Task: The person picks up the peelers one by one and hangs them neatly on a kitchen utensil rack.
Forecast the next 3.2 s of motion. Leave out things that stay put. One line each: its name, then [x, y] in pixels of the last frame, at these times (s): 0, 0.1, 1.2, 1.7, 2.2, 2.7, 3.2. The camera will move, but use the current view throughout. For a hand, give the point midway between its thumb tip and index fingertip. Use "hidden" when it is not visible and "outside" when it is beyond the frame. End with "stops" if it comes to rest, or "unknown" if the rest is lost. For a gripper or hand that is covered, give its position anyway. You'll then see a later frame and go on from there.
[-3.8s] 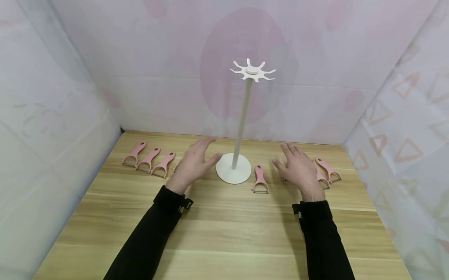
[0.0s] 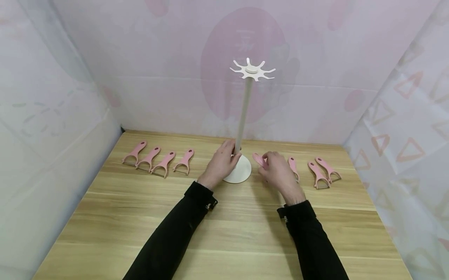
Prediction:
pink peeler: [262, 163] [262, 162] [261, 144] [262, 138] [262, 132] [265, 124] [267, 115]
right hand: [257, 163] [257, 162] [254, 143] [255, 136] [255, 130] [258, 121] [261, 113]

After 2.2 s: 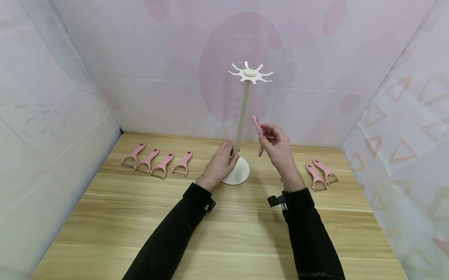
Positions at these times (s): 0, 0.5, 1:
pink peeler: [260, 134] [263, 126] [265, 117]
right hand: [254, 132] [256, 123] [259, 115]

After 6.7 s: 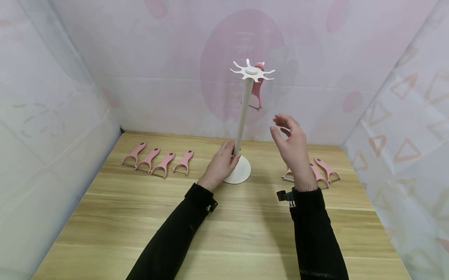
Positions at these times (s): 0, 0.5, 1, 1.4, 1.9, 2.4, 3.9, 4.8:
pink peeler: [288, 173] [288, 173] [288, 173] [288, 173] [288, 173] [288, 173] [290, 165] [290, 156]
right hand: [266, 122] [274, 130] [279, 137] [281, 140] [283, 146] [284, 153] [284, 161] [284, 153]

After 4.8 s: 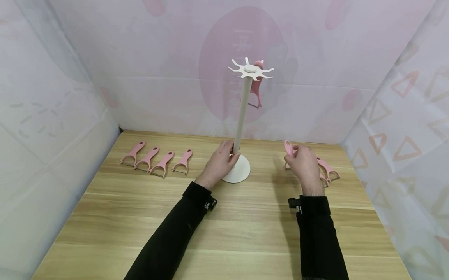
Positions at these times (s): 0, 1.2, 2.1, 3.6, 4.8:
pink peeler: [290, 155] [286, 146] [278, 141] [280, 116] [281, 94]
right hand: [283, 152] [280, 145] [272, 140] [275, 113] [277, 92]

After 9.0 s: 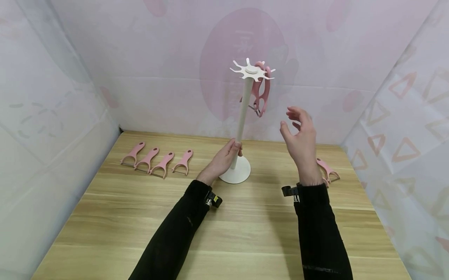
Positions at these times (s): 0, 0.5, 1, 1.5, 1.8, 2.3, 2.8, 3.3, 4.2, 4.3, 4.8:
pink peeler: [323, 180] [323, 180] [323, 180] [323, 180] [323, 180] [323, 180] [323, 180] [323, 180] [316, 174] stops
right hand: [279, 115] [286, 123] [293, 130] [298, 137] [302, 141] [305, 146] [308, 154] [309, 160] [308, 171] stops

